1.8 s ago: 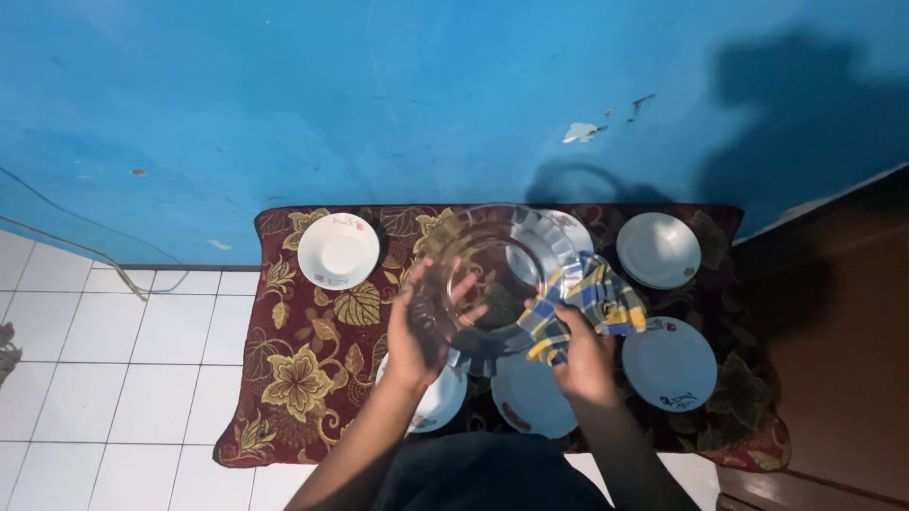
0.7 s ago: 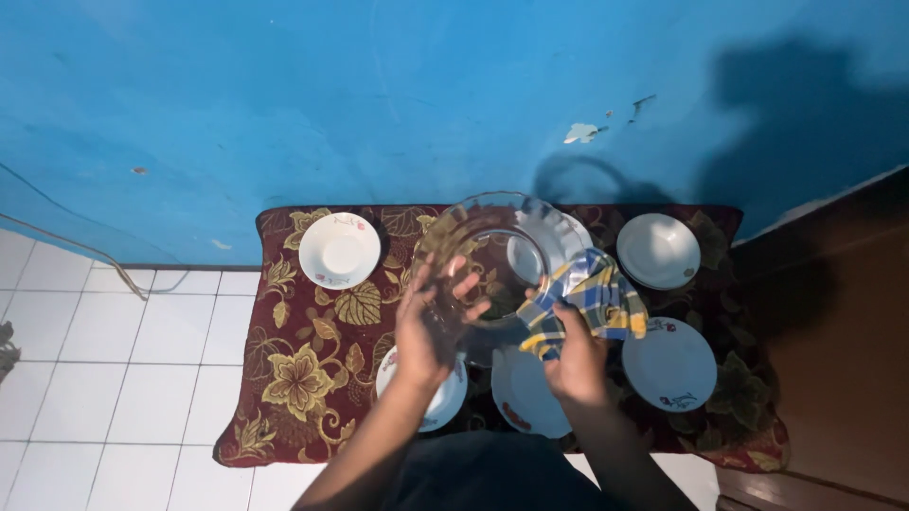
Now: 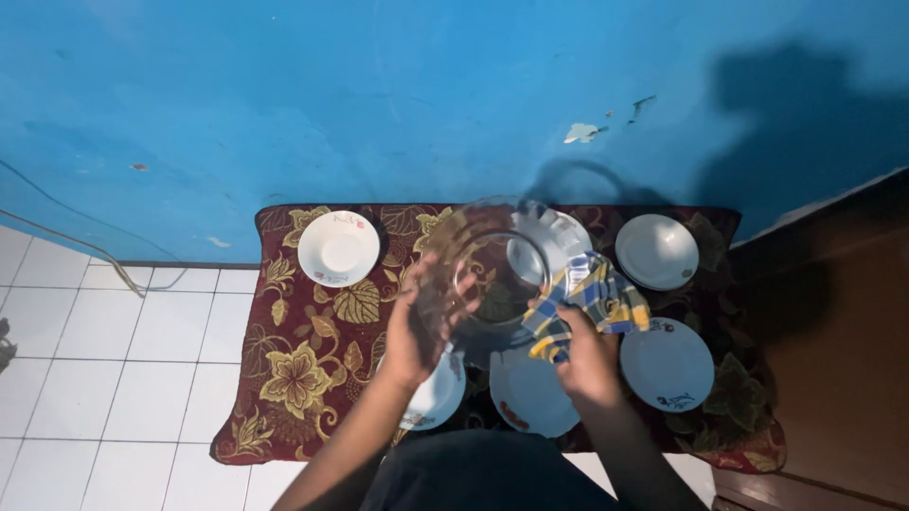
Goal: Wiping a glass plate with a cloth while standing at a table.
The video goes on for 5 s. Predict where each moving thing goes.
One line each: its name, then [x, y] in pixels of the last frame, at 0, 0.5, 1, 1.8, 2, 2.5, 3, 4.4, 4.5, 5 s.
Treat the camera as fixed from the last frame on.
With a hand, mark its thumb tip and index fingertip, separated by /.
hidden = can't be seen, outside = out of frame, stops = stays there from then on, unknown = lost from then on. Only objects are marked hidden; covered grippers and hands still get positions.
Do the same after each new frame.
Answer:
clear glass plate: [496, 277] [500, 270] [500, 279] [506, 271] [500, 278] [499, 263] [496, 278] [506, 269] [508, 273] [507, 295]
blue and yellow checkered cloth: [587, 304] [584, 309] [588, 307] [591, 303] [592, 298] [571, 315] [586, 303] [578, 326] [579, 330] [597, 325]
left hand: [415, 286]/[428, 252] [437, 292]/[436, 251] [416, 282]/[429, 249] [428, 297]/[434, 259] [430, 277]/[439, 237] [441, 302]/[429, 266] [423, 283]/[434, 244] [440, 308]/[431, 271] [446, 316]/[431, 279] [430, 307]/[438, 260]
right hand: [558, 361]/[544, 310] [560, 298]/[566, 293] [565, 306]/[565, 291] [552, 347]/[553, 307] [564, 292]/[571, 288] [551, 306]/[547, 292] [557, 290]/[567, 289] [552, 317]/[549, 305] [555, 323]/[549, 308] [568, 333]/[570, 323]

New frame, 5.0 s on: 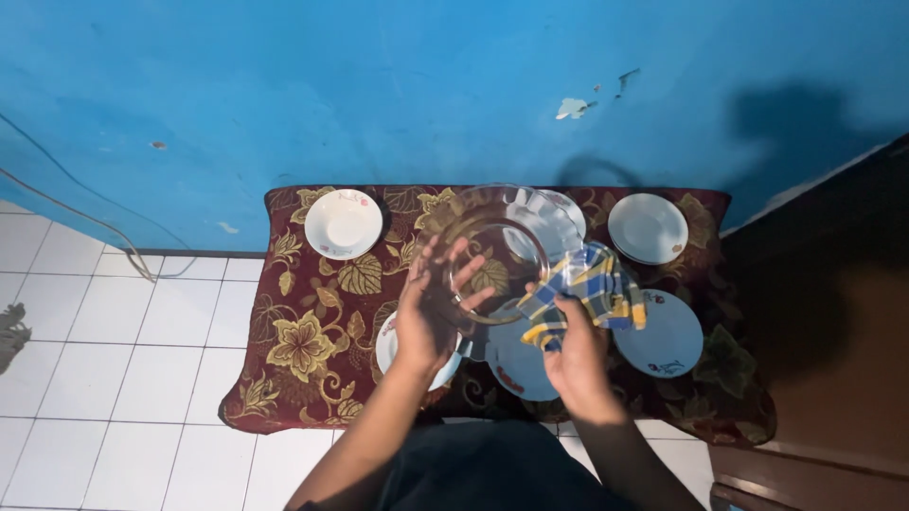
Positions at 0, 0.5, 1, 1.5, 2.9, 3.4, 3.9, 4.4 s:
clear glass plate: [500, 264] [502, 252] [540, 245] [513, 281] [509, 286] [497, 292] [502, 285] [474, 259]
blue and yellow checkered cloth: [584, 292] [571, 306] [643, 285] [589, 343] [577, 262] [471, 272] [520, 243] [532, 296]
left hand: [428, 272]/[436, 232] [457, 291]/[435, 255] [442, 272]/[443, 264] [434, 248]/[470, 267] [426, 265]/[464, 279] [450, 278]/[469, 300] [428, 266]/[464, 285] [395, 257]/[433, 261]
right hand: [557, 300]/[559, 291] [547, 301]/[549, 296] [597, 262]/[610, 264] [615, 334]/[573, 289] [547, 267]/[553, 271] [466, 290]/[452, 257] [509, 268]/[514, 222] [515, 314]/[524, 275]

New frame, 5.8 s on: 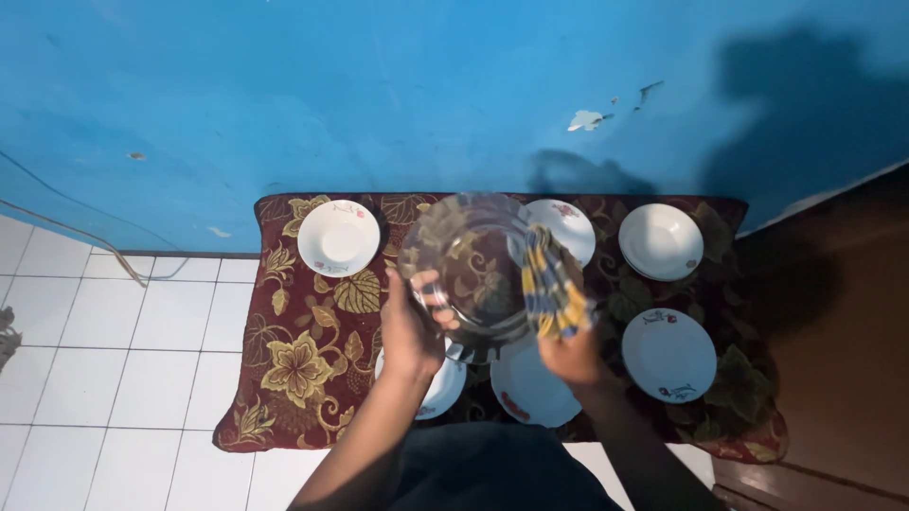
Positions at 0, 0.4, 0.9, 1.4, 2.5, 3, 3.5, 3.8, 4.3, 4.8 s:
clear glass plate: [476, 271] [492, 263] [500, 302] [488, 295] [515, 324] [501, 309] [504, 294] stops
blue and yellow checkered cloth: [554, 284] [489, 327] [491, 268] [565, 290] [486, 294] [567, 298] [491, 347] [480, 291] [547, 253] [487, 279]
left hand: [386, 267]/[433, 271] [400, 268]/[443, 273] [425, 280]/[465, 298] [392, 290]/[441, 293] [425, 297]/[472, 312] [404, 304]/[450, 309] [419, 288]/[461, 306] [423, 278]/[464, 300] [415, 290]/[464, 299] [432, 275]/[474, 289]
right hand: [530, 298]/[544, 261] [461, 361]/[460, 312] [486, 293]/[476, 237] [543, 328]/[551, 302] [497, 322]/[470, 282] [548, 330]/[546, 297] [465, 399]/[464, 332] [478, 328]/[453, 273] [520, 274]/[524, 262] [480, 323]/[466, 264]

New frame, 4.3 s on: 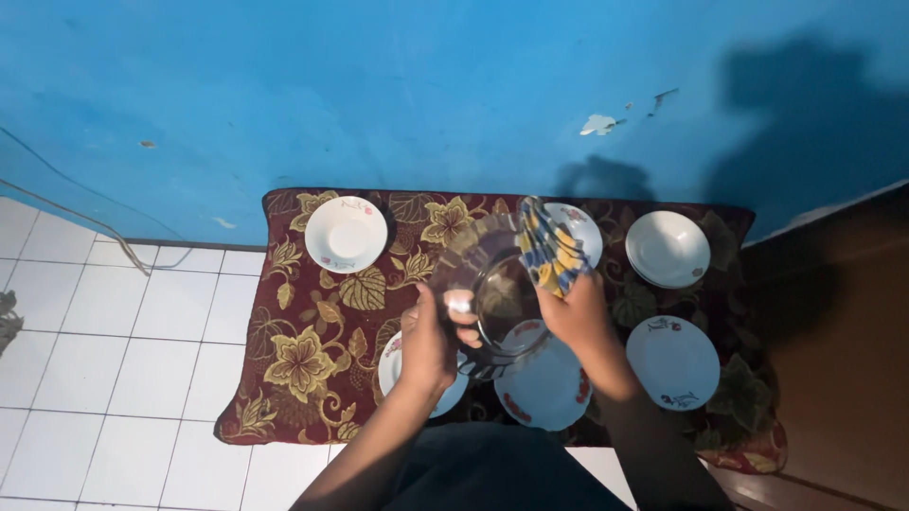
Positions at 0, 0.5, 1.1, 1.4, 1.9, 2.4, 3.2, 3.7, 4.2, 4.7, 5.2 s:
clear glass plate: [507, 295] [510, 290] [480, 253] [497, 270] [513, 291] [494, 277] [500, 257] [509, 290] [493, 265] [500, 257] [507, 286]
blue and yellow checkered cloth: [548, 250] [488, 274] [539, 301] [574, 244] [471, 276] [562, 253] [471, 301] [527, 238] [579, 286] [495, 323] [488, 250]
left hand: [416, 282]/[464, 294] [433, 268]/[474, 284] [380, 264]/[434, 266] [398, 260]/[454, 269] [436, 277]/[470, 290] [398, 269]/[450, 279] [415, 260]/[447, 294] [421, 278]/[469, 288] [394, 270]/[447, 273] [407, 276]/[459, 283] [422, 269]/[465, 283]
right hand: [521, 270]/[526, 258] [480, 318]/[468, 257] [511, 344]/[532, 274] [541, 265]/[555, 228] [459, 313]/[442, 268] [525, 272]/[533, 249] [457, 333]/[436, 292] [502, 257]/[509, 231] [533, 306]/[570, 283] [462, 367]/[465, 307] [489, 289]/[472, 232]

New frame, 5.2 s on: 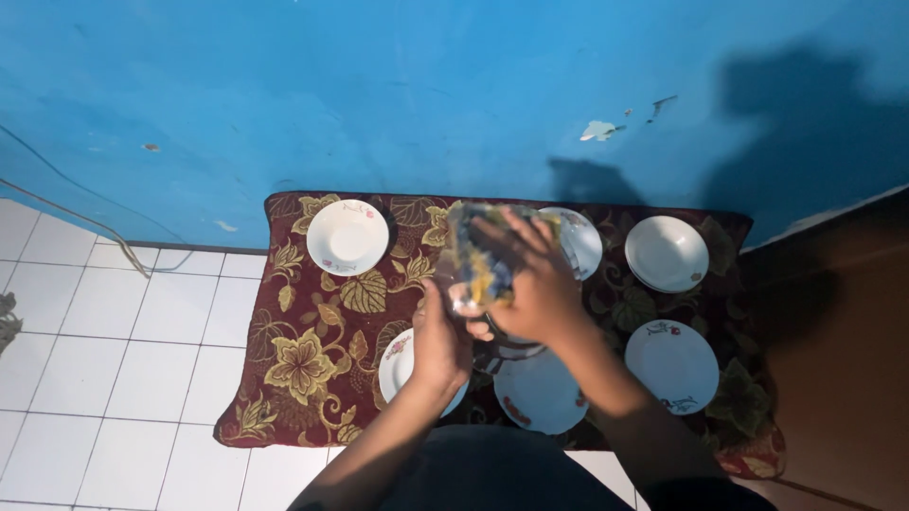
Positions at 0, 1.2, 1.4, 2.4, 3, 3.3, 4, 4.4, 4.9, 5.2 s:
clear glass plate: [507, 288] [501, 285] [490, 258] [515, 299] [499, 293] [502, 304] [504, 312] [493, 298] [505, 318] [503, 301]
blue and yellow checkered cloth: [489, 253] [485, 303] [481, 326] [477, 308] [541, 343] [576, 294] [473, 344] [540, 339] [528, 274] [471, 336]
left hand: [422, 271]/[465, 286] [430, 271]/[463, 299] [400, 270]/[449, 278] [427, 283]/[472, 295] [391, 297]/[447, 297] [401, 300]/[453, 308] [412, 300]/[452, 330] [391, 298]/[445, 300] [410, 305]/[463, 313] [410, 290]/[453, 313]
right hand: [489, 291]/[473, 234] [468, 344]/[452, 293] [474, 370]/[445, 321] [466, 355]/[446, 289] [512, 384]/[526, 319] [533, 322]/[549, 305] [460, 386]/[438, 330] [521, 378]/[522, 320] [510, 300]/[509, 246] [469, 380]/[436, 330]

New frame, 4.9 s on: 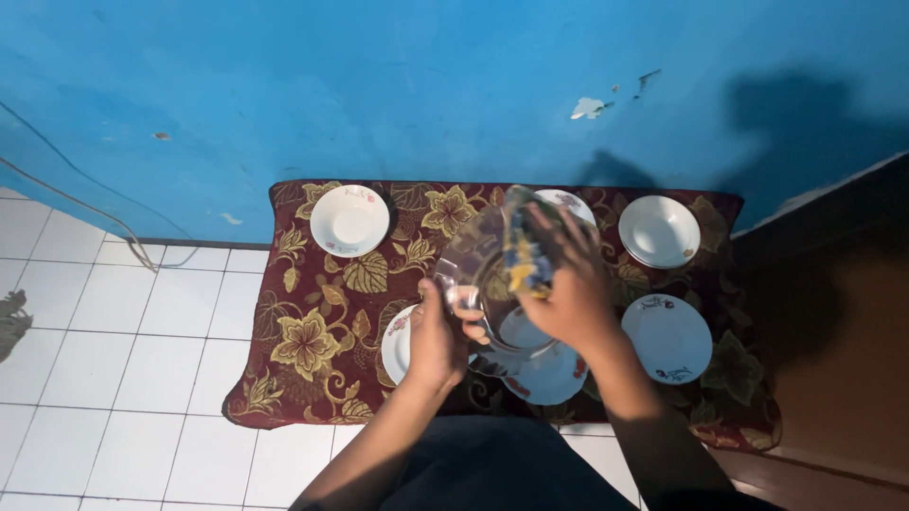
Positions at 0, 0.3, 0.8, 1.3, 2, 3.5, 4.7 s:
clear glass plate: [510, 290] [508, 271] [509, 278] [516, 283] [494, 258] [506, 276] [503, 299]
blue and yellow checkered cloth: [531, 244] [477, 305] [571, 277] [489, 257] [551, 243] [583, 273] [575, 306]
left hand: [419, 279]/[469, 289] [419, 262]/[460, 283] [419, 268]/[462, 281] [440, 268]/[478, 284] [404, 250]/[453, 260] [406, 261]/[455, 277] [423, 255]/[451, 280]
right hand: [514, 270]/[512, 216] [476, 349]/[444, 296] [529, 300]/[558, 260] [473, 308]/[467, 238] [525, 272]/[541, 221] [577, 241]/[584, 252] [586, 287]/[573, 281]

